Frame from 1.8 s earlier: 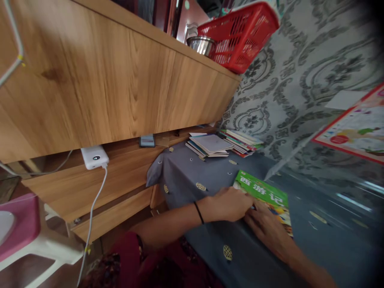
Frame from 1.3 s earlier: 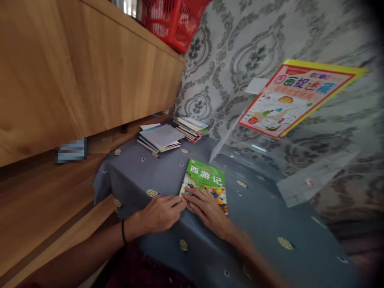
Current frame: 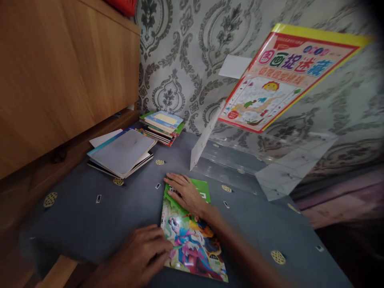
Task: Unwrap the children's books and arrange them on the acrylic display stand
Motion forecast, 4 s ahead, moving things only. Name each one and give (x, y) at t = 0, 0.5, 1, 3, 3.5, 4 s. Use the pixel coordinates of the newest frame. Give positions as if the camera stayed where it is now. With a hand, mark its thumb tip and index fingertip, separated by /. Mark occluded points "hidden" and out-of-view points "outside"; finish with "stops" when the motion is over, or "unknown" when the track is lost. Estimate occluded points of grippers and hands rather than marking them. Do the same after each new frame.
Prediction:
green Journey to the West book: (190, 224) (189, 221) (188, 223) hidden (208, 223) (259, 173)
left hand: (168, 249)/(173, 254) (169, 215)/(171, 198) (172, 194)/(171, 179) unknown
right hand: (167, 191)/(163, 180) (193, 205)/(190, 191) (198, 216)/(196, 198) unknown

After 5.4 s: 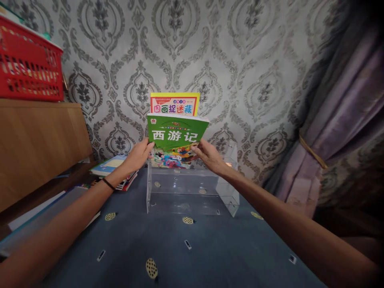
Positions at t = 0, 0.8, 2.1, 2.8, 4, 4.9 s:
grey notebook: (54, 216) (54, 216) (54, 216) (54, 216) (33, 231) (50, 247)
left hand: (155, 143)/(155, 148) (152, 145)/(151, 144) (151, 138)/(149, 146) (150, 139)/(150, 147) (107, 207)/(105, 195) (66, 261)/(84, 234)
right hand: (190, 147)/(186, 141) (189, 148)/(192, 144) (191, 146)/(189, 148) (191, 147)/(189, 152) unknown

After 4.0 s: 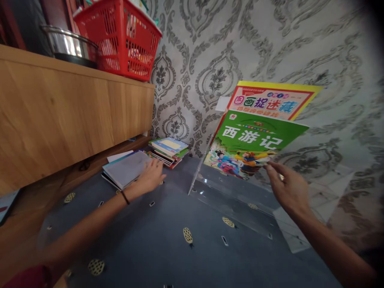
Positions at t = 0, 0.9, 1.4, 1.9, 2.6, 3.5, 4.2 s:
grey notebook: (129, 167) (135, 181) (157, 217) (165, 225) (163, 225) (163, 226) (164, 231)
left hand: (164, 174)/(164, 165) (138, 194)/(147, 184) (169, 226)/(166, 221) (160, 208)/(163, 200) (157, 203)/(162, 199) (154, 212)/(160, 206) (147, 230)/(154, 219)

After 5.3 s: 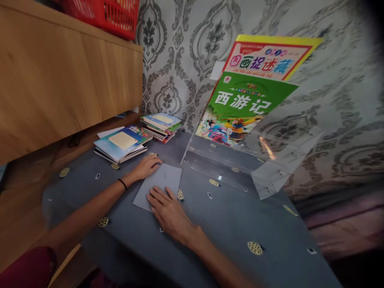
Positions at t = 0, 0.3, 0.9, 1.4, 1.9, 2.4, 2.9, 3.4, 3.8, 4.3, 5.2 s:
grey notebook: (160, 186) (160, 185) (160, 185) (160, 190) (160, 191) (160, 190) (160, 189) (162, 187) (162, 187) (163, 187) (178, 155)
left hand: (158, 165)/(162, 164) (158, 165)/(163, 165) (158, 165)/(162, 165) (159, 165)/(163, 165) (159, 165)/(164, 165) (159, 165)/(164, 166) (153, 169)/(162, 167) (132, 197)/(156, 195) (130, 203)/(152, 199) (128, 201)/(155, 201) (163, 148)/(163, 154)
right hand: (152, 208)/(145, 197) (144, 208)/(136, 199) (151, 217)/(143, 208) (172, 185)/(170, 175) (175, 190)/(175, 177) (175, 216)/(170, 198) (173, 218)/(167, 206) (169, 221)/(167, 205) (170, 224)/(168, 205) (171, 228)/(169, 202) (196, 158)/(190, 163)

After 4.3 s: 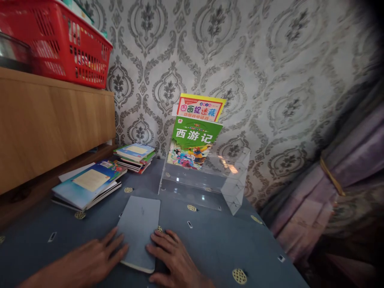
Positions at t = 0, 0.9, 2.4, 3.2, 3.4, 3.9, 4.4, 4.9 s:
grey notebook: (138, 229) (149, 189) (133, 234) (138, 230) (140, 230) (137, 225) (136, 230) (135, 230)
left hand: (93, 264)/(130, 251) (134, 184)/(135, 190) (127, 218)/(129, 210) (127, 218)/(129, 210) (127, 226)/(132, 222) (128, 270)/(142, 257) (109, 281)/(123, 264) (107, 285)/(117, 260)
right hand: (149, 287)/(145, 248) (165, 189)/(162, 195) (143, 216)/(146, 202) (150, 258)/(150, 232) (152, 257)/(149, 234) (153, 256)/(146, 239) stops

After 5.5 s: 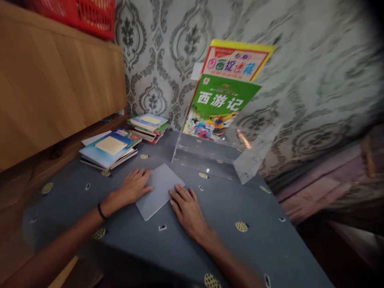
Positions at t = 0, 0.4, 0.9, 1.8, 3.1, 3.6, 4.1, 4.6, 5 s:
grey notebook: (158, 190) (156, 194) (189, 152) (226, 100) (222, 98) (223, 104) (220, 99) stops
left hand: (150, 189)/(151, 175) (158, 184)/(155, 178) (176, 137)/(174, 143) (206, 95)/(201, 100) (208, 101)/(207, 99) (208, 105)/(203, 108) (208, 101)/(204, 105) stops
right hand: (172, 202)/(167, 192) (177, 196)/(175, 183) (207, 162)/(202, 168) (247, 105)/(244, 109) (247, 100)/(244, 104) (242, 109)/(241, 114) (238, 106)/(238, 110) stops

